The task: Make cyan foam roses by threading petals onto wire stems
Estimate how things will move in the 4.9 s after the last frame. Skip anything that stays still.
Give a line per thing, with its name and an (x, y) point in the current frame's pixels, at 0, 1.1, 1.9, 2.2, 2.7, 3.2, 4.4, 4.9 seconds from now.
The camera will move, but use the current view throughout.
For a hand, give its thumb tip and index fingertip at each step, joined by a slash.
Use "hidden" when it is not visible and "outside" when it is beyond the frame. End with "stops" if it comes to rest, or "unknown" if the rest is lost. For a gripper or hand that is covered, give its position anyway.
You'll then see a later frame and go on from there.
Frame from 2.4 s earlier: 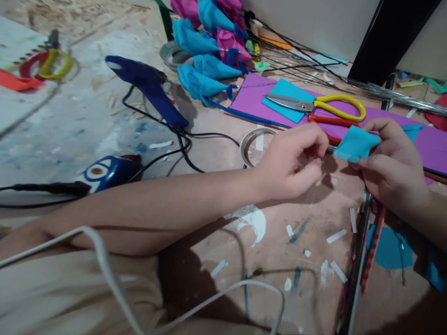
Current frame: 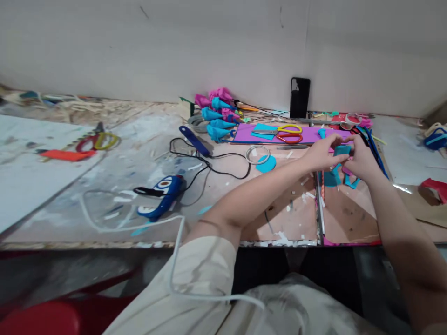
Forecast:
cyan foam petal: (342, 151) (340, 155) (346, 153) (360, 135) (353, 75) (337, 89) (331, 100) (332, 101)
cyan foam rose on wire stem: (322, 134) (320, 134) (332, 106) (348, 81) (316, 66) (327, 79) (334, 89) (332, 90)
left hand: (344, 157)/(343, 145) (326, 148)/(323, 139) (330, 122)/(327, 117) (331, 104)/(332, 99) (320, 89)/(322, 91) (327, 102)/(326, 110) (333, 114)/(325, 123) (334, 113)/(328, 124)
right hand: (340, 162)/(341, 145) (342, 156)/(346, 154) (346, 154)/(350, 152) (358, 135)/(366, 132) (357, 70)/(367, 69) (334, 92)/(348, 83) (327, 105)/(346, 85) (325, 106)/(346, 86)

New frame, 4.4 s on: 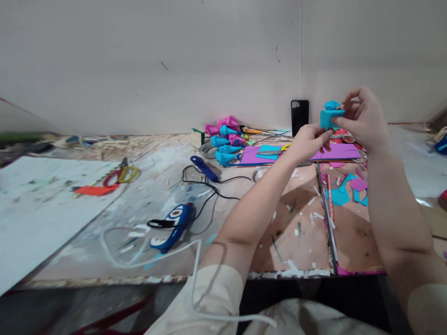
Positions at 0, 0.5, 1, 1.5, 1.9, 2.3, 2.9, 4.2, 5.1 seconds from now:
cyan foam petal: (330, 119) (331, 120) (330, 119) (330, 117) (331, 118) (331, 118) (332, 118) (293, 108) hidden
cyan foam rose on wire stem: (332, 107) (330, 108) (330, 107) (331, 106) (332, 106) (332, 106) (333, 107) (284, 97) (303, 126)
left hand: (334, 131)/(327, 141) (335, 130)/(330, 141) (337, 126)/(327, 142) (339, 122)/(327, 144) (338, 119)/(327, 143) (338, 118)/(327, 144) (339, 123)/(334, 141) (319, 116)/(318, 108) (310, 134)/(316, 115)
right hand: (327, 123)/(343, 104) (325, 125)/(343, 105) (328, 124)/(343, 106) (330, 123)/(344, 105) (325, 122)/(345, 105) (325, 118)/(344, 104) (325, 114)/(345, 101) (315, 122)/(320, 128) (336, 126)/(325, 133)

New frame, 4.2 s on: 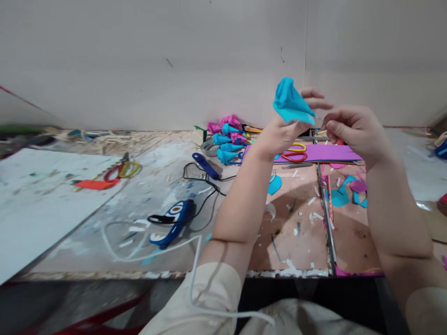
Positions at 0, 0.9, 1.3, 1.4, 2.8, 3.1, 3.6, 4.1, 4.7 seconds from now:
cyan foam rose on wire stem: (288, 97) (306, 127) (305, 126) (304, 126) (307, 128) (307, 127) (305, 123) (305, 123) (318, 129)
left hand: (322, 117)/(321, 109) (313, 134)/(319, 116) (314, 135)/(320, 118) (312, 134)/(318, 118) (312, 134)/(320, 128) (314, 132)/(321, 126) (312, 128)/(322, 124) (314, 122)/(323, 123) (321, 144)/(333, 120)
right hand: (318, 122)/(322, 129) (338, 127)/(327, 134) (326, 132)/(315, 137) unknown

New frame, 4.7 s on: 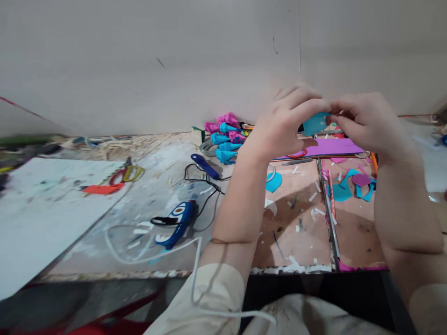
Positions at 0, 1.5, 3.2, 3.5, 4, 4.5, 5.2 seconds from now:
cyan foam rose on wire stem: (315, 122) (304, 114) (300, 107) (300, 104) (302, 102) (307, 97) (308, 100)
left hand: (319, 137)/(330, 110) (314, 115)/(319, 98) (307, 101)/(306, 54) (306, 100)/(310, 68) (309, 101)/(308, 73) (318, 109)/(307, 67) (306, 108)/(311, 90)
right hand: (332, 120)/(315, 122) (328, 123)/(311, 119) (325, 116)/(314, 124) (334, 114)/(312, 113) (336, 114)/(312, 110) (325, 112)/(311, 99) (332, 110)/(307, 101)

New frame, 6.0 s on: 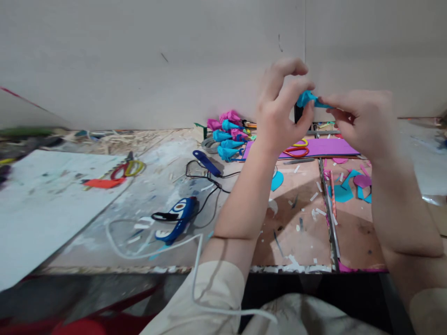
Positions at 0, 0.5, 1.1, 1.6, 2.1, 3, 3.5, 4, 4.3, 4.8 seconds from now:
cyan foam rose on wire stem: (309, 100) (312, 101) (318, 107) (314, 114) (313, 115) (313, 97) stops
left hand: (310, 106)/(316, 83) (318, 107)/(319, 77) (321, 116)/(324, 102) (314, 121)/(325, 113) (315, 120)/(324, 112) (306, 103)/(302, 100) (296, 101)/(296, 99) (302, 101)/(299, 92) (303, 102)/(298, 94) (305, 105)/(299, 93)
right hand: (338, 112)/(312, 104) (332, 115)/(316, 106) (333, 114)/(318, 111) (329, 120)/(320, 121) (326, 119)/(319, 125) (311, 121)/(314, 119) (311, 127)/(308, 123) unknown

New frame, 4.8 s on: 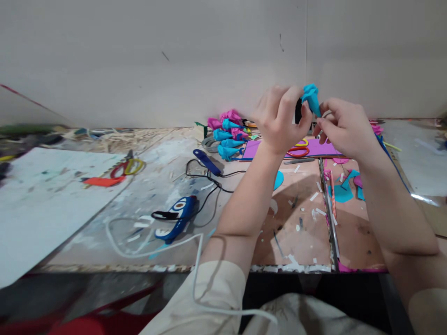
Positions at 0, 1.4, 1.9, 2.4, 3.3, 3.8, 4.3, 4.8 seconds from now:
cyan foam rose on wire stem: (312, 99) (310, 100) (314, 99) (311, 108) (312, 116) (314, 115) (312, 113) (319, 104)
left hand: (306, 105)/(300, 93) (306, 96)/(296, 85) (304, 107)/(300, 88) (324, 121)/(321, 78) (318, 125)/(319, 114) (317, 126)/(323, 109) (316, 121)/(322, 106) (313, 114)/(320, 89)
right hand: (311, 122)/(316, 124) (312, 123)/(315, 124) (315, 112)/(319, 121) (318, 116)/(319, 123) (324, 124)/(324, 129) (323, 125)/(328, 130) (321, 122)/(324, 127) (315, 115)/(328, 130)

